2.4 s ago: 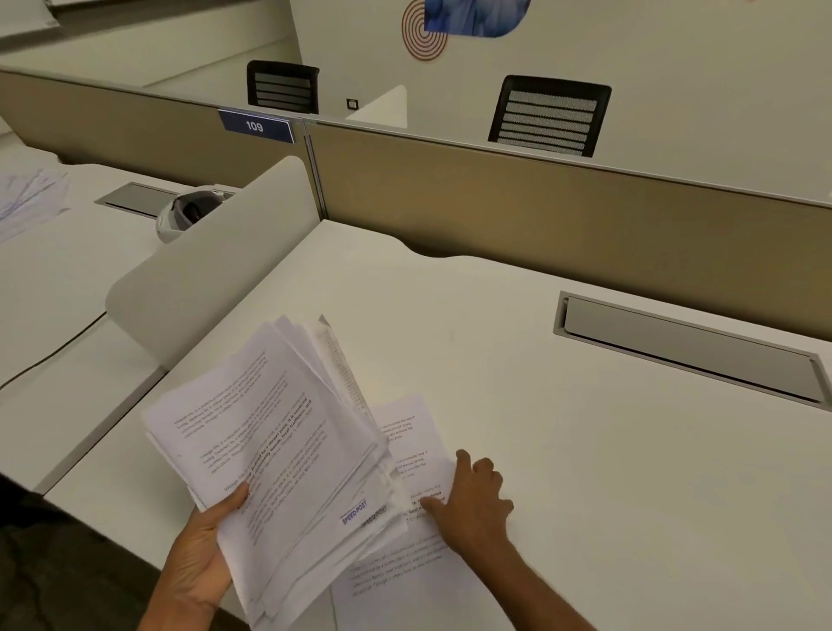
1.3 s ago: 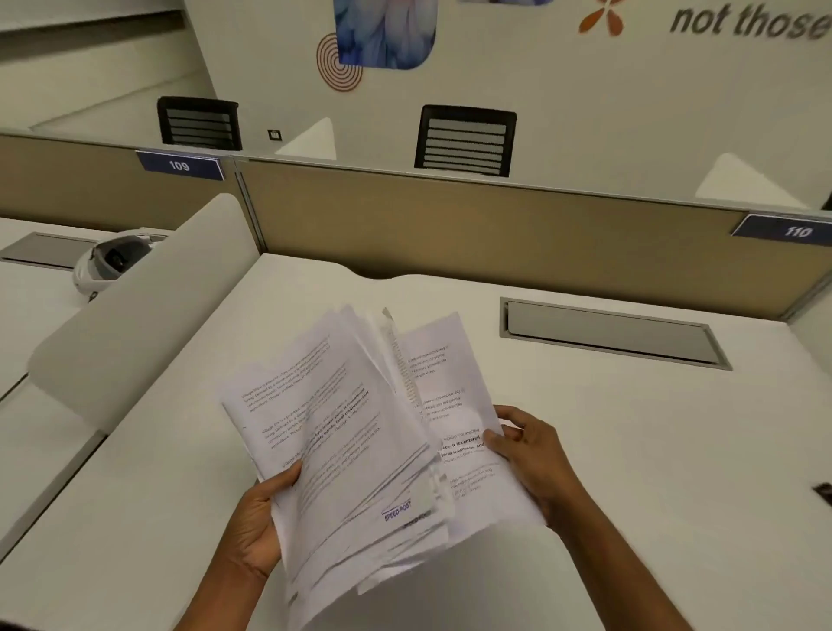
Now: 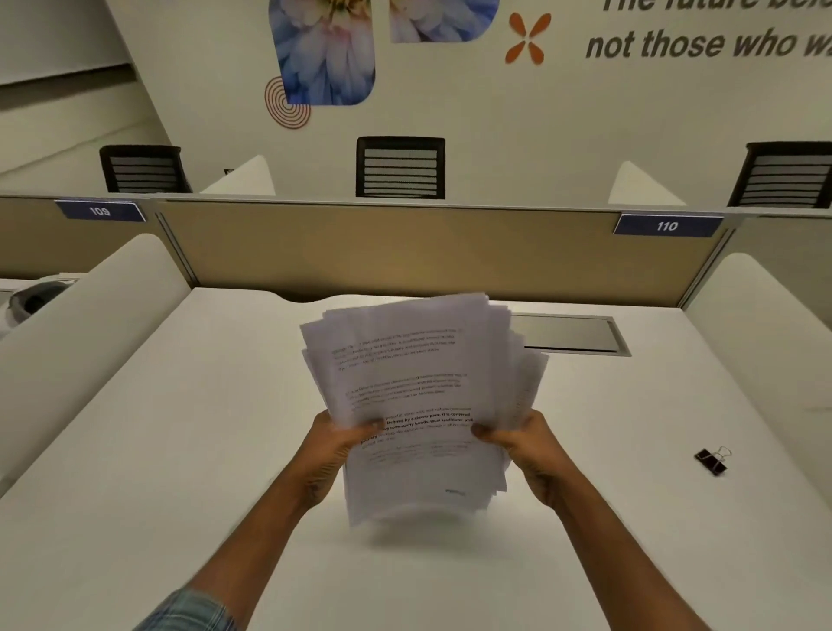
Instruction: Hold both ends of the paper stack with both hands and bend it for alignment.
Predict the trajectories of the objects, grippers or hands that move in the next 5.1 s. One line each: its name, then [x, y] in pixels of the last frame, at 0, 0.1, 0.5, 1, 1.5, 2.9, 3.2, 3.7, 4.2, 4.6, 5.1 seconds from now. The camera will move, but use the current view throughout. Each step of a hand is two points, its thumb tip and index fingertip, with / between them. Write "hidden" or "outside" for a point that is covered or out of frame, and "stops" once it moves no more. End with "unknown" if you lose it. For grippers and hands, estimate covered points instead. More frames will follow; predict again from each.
stack of printed white papers: [419, 410] [420, 413] [435, 409] [432, 410] [440, 409] [412, 399] [433, 408] [421, 400] [418, 398] [419, 399] [417, 391]
left hand: [384, 427]/[382, 398] [395, 427]/[388, 394] [406, 411]/[403, 386] [412, 400]/[406, 380] [410, 401]/[406, 380] [395, 420]/[396, 407] [335, 408]/[333, 389] [350, 408]/[345, 391] [372, 414]/[359, 394] [368, 402]/[358, 385] [365, 394]/[357, 382]
right hand: [471, 434]/[474, 409] [470, 432]/[472, 404] [470, 417]/[474, 396] [461, 413]/[464, 395] [470, 407]/[473, 392] [460, 423]/[471, 409] [496, 425]/[494, 408] [474, 413]/[480, 395] [452, 425]/[468, 401] [461, 413]/[472, 398] [466, 405]/[475, 390]

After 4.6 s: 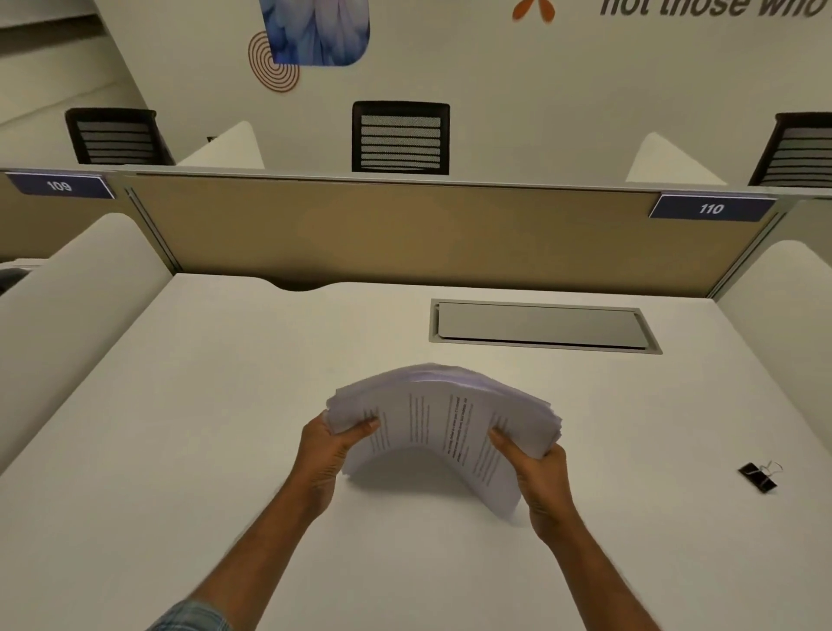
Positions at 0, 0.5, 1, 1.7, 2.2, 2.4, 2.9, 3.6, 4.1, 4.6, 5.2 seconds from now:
stack of printed white papers: [439, 416] [437, 407] [441, 414] [442, 418] [460, 420] [458, 426] [415, 444] [442, 430] [440, 435] [441, 429] [449, 437]
left hand: [380, 420]/[368, 398] [377, 411]/[366, 396] [355, 360]/[351, 364] [352, 349]/[350, 363] [375, 415]/[372, 401] [364, 420]/[364, 410] [378, 436]/[378, 406] [421, 416]/[416, 391] [410, 411]/[406, 385] [363, 339]/[385, 360] [376, 334]/[387, 354]
right hand: [490, 434]/[501, 415] [495, 425]/[505, 406] [495, 427]/[507, 408] [496, 430]/[502, 408] [523, 420]/[524, 406] [525, 433]/[531, 415] [519, 475]/[504, 455] [470, 438]/[473, 418] [472, 433]/[472, 402] [474, 429]/[475, 399] [480, 427]/[478, 412]

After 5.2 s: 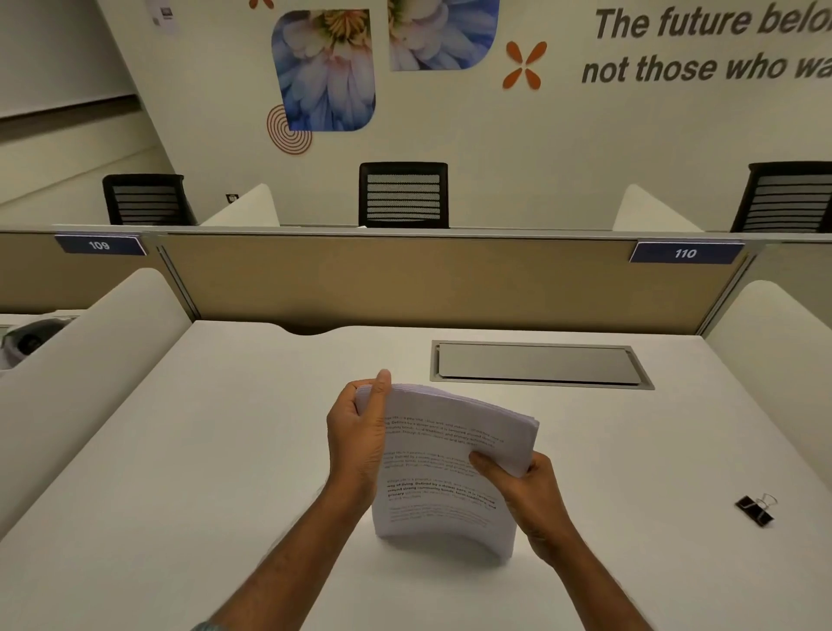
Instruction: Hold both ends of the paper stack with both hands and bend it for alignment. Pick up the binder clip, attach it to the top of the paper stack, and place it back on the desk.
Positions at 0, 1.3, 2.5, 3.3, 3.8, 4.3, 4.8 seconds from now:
stack of printed white papers: [445, 466] [449, 478] [438, 478] [594, 498] [594, 484] [586, 475] [583, 469]
black binder clip: [755, 510] [755, 510] [755, 510] [755, 510] [755, 503] [738, 490] [730, 473]
left hand: [377, 372]/[388, 390] [423, 462]/[422, 436] [399, 402]/[413, 396] [571, 408]/[555, 411] [564, 399]/[561, 398] stops
right hand: [474, 457]/[472, 443] [476, 481]/[473, 457] [475, 451]/[476, 440] [693, 456]/[655, 455] [761, 506]/[763, 496] [769, 484]/[762, 492] [744, 467]/[736, 470]

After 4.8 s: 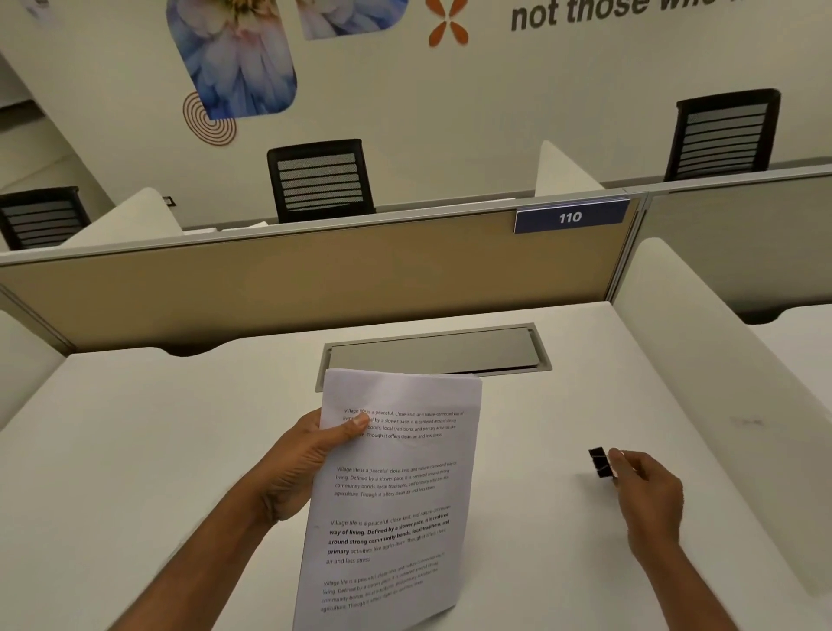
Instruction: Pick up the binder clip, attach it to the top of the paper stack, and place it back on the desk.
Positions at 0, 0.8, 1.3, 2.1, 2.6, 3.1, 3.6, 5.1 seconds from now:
stack of printed white papers: [393, 503] [289, 549] [221, 578] [194, 593] [179, 608] [171, 608] [172, 608] [589, 447]
black binder clip: [602, 462] [269, 412] [179, 435] [144, 425] [139, 441] [139, 452] [128, 458] [513, 352]
left hand: [364, 420]/[379, 415] [276, 454]/[303, 440] [204, 485]/[241, 463] [176, 494]/[211, 469] [159, 502]/[187, 479] [154, 504]/[179, 487] [148, 507]/[186, 489] [517, 442]/[524, 430]
right hand: [615, 454]/[609, 458] [287, 395]/[287, 397] [194, 431]/[212, 426] [168, 411]/[178, 401] [159, 425]/[174, 411] [163, 434]/[163, 426] [144, 433]/[153, 428] [658, 471]/[652, 457]

